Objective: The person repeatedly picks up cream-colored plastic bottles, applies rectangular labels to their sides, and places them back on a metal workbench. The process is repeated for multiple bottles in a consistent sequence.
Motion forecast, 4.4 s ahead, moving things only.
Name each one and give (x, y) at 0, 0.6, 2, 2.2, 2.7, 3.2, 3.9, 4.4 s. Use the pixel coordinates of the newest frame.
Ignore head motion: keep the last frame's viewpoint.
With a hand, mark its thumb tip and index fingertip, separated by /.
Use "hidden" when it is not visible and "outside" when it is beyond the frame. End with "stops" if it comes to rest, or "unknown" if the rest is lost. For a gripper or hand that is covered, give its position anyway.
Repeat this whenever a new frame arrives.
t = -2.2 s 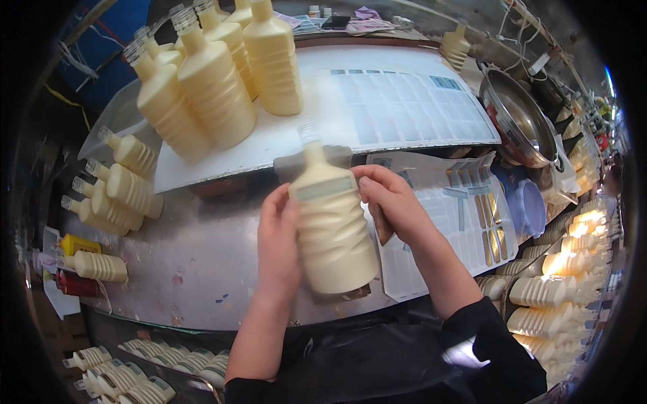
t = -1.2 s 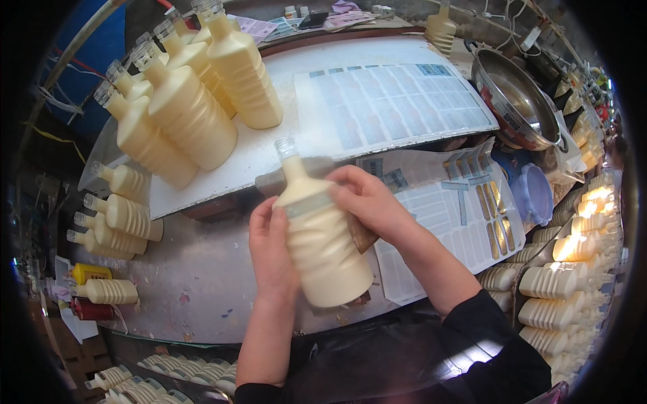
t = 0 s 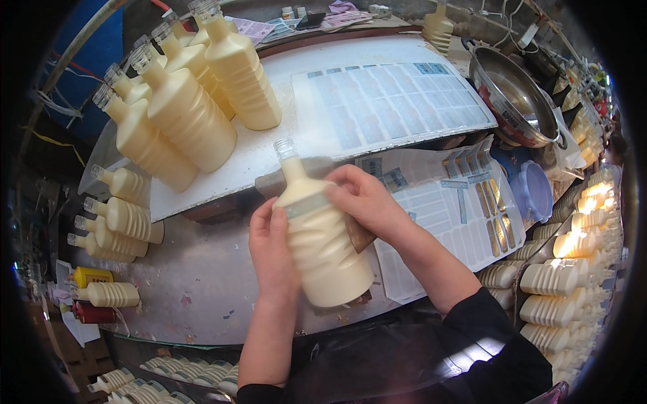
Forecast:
brown flat scraper card: (360, 235) (360, 227) (284, 164) (271, 169) (277, 163) (345, 162) (368, 247) (354, 237)
left hand: (276, 208)/(279, 199) (266, 207)/(280, 199) (326, 225)/(280, 200) (329, 226)/(281, 199) (332, 226)/(283, 199) (301, 203)/(289, 197) (266, 208)/(277, 197) (300, 197)/(283, 190)
right hand: (324, 189)/(326, 186) (334, 183)/(330, 179) (299, 167)/(296, 145) (284, 181)/(278, 154) (292, 179)/(285, 150) (353, 157)/(349, 130) (344, 197)/(327, 189) (319, 190)/(320, 187)

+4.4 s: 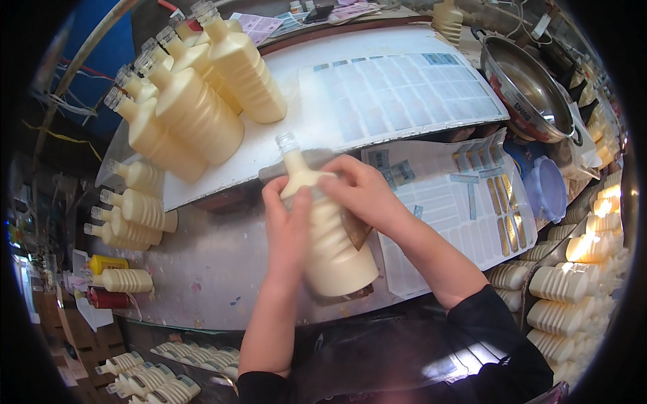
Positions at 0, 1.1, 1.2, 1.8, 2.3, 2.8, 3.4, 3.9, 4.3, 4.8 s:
brown flat scraper card: (356, 229) (361, 232) (366, 234) (378, 232) (370, 243) (363, 235) (358, 239) (359, 242) (352, 243) (361, 238)
left hand: (303, 188)/(289, 181) (298, 190)/(295, 181) (297, 189)/(295, 181) (304, 198)/(294, 182) (282, 207)/(286, 188) (301, 200)/(290, 182) (307, 195)/(310, 179) (306, 199)/(303, 179) (302, 195)/(297, 180) (312, 197)/(300, 180)
right hand: (321, 182)/(324, 179) (317, 189)/(330, 180) (322, 190)/(330, 180) (339, 179)/(328, 175) (350, 190)/(340, 179) (340, 187)/(339, 181) (335, 190)/(334, 184) (336, 196)/(337, 184) (330, 191)/(333, 184) (337, 183)/(345, 166)

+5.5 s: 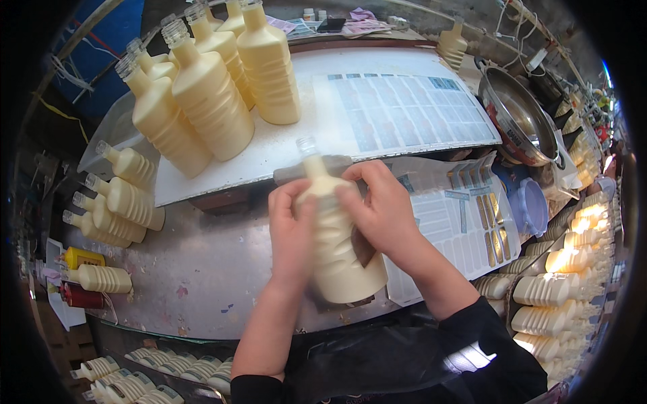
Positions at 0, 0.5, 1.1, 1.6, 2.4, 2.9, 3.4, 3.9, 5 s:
brown flat scraper card: (363, 247) (360, 241) (362, 239) (372, 242) (367, 246) (378, 238) (368, 243) (370, 244) (377, 176)
left hand: (312, 199)/(308, 187) (314, 202)/(305, 183) (330, 204)/(310, 184) (311, 197)/(307, 185) (311, 199)/(304, 186) (311, 202)/(303, 186) (303, 201)/(299, 187) (306, 201)/(300, 188) (334, 245)/(291, 207)
right hand: (341, 191)/(351, 179) (335, 186)/(350, 182) (329, 188)/(353, 185) (347, 181)/(353, 183) (343, 194)/(342, 186) (347, 187)/(340, 183) (342, 191)/(338, 181) (341, 192)/(339, 181) (383, 167)/(381, 153)

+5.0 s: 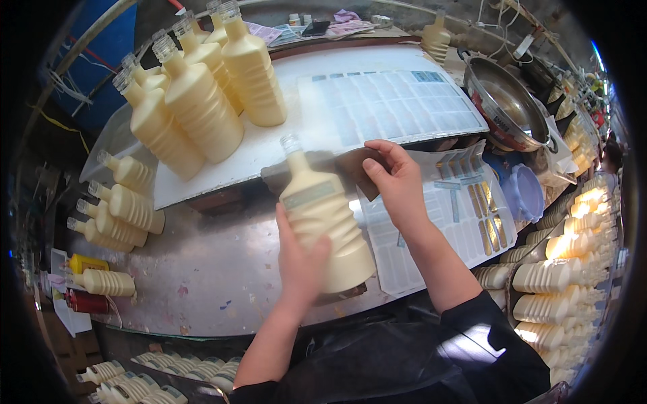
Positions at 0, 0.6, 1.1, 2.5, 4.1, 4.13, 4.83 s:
brown flat scraper card: (361, 170) (358, 222) (357, 220) (341, 146) (339, 157) (341, 156) (336, 162)
left hand: (323, 239)/(281, 204) (325, 245)/(293, 207) (270, 196)/(284, 186) (288, 205)/(299, 200) (327, 232)/(302, 207) (326, 232)/(301, 207) (316, 244)/(278, 207)
right hand: (367, 160)/(364, 147) (332, 178)/(326, 178) (329, 179)/(322, 175) (346, 150)/(348, 127) (344, 157)/(348, 133) (344, 156)/(348, 133) (350, 163)/(344, 143)

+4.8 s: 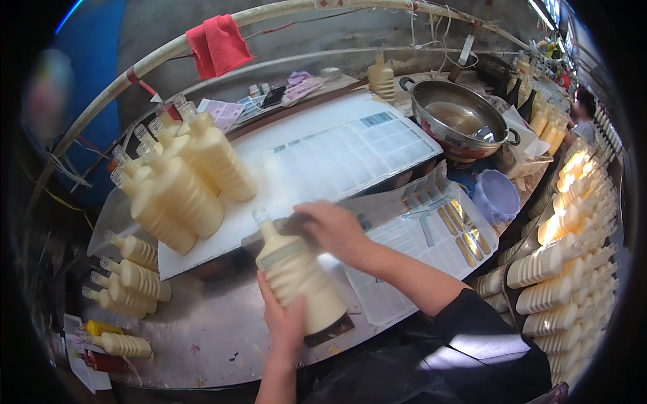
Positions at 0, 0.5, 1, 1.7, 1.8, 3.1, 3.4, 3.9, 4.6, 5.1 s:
brown flat scraper card: (298, 224) (371, 161) (396, 219) hidden hidden (359, 331) stops
small blue rectangular label: hidden (367, 122) (364, 168) (312, 314) (311, 314) (316, 312) stops
left hand: (297, 296)/(260, 270) (301, 307)/(265, 284) (300, 308)/(264, 286) (304, 323)/(275, 299) (299, 321)/(274, 298) (312, 318)/(276, 299) (305, 318)/(275, 299) (308, 319)/(275, 299) (312, 319)/(276, 299) (313, 318)/(276, 299)
right hand: (310, 223)/(302, 207) (368, 136)/(369, 133) (379, 191)/(372, 177) (342, 306)/(329, 306) (341, 317)/(327, 316) (323, 309)/(333, 282) (326, 302)/(331, 281) (325, 308)/(332, 281) stops

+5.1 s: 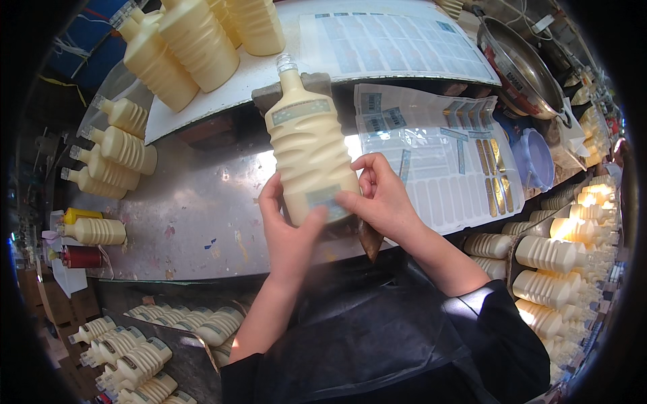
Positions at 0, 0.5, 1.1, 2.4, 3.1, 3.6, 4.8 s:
brown flat scraper card: (370, 240) (371, 241) (370, 242) hidden (344, 192) (350, 196) (370, 182)
left hand: (321, 208)/(280, 176) (324, 207)/(278, 174) (319, 204)/(277, 174) (263, 203)/(278, 176) (322, 195)/(273, 170) (308, 192)/(276, 169) (322, 196)/(278, 172)
right hand: (337, 198)/(353, 168) (337, 197)/(353, 168) (339, 205)/(354, 170) (327, 253)/(313, 246) (350, 192)/(361, 168) (361, 216)/(352, 212) (370, 181)/(379, 164)

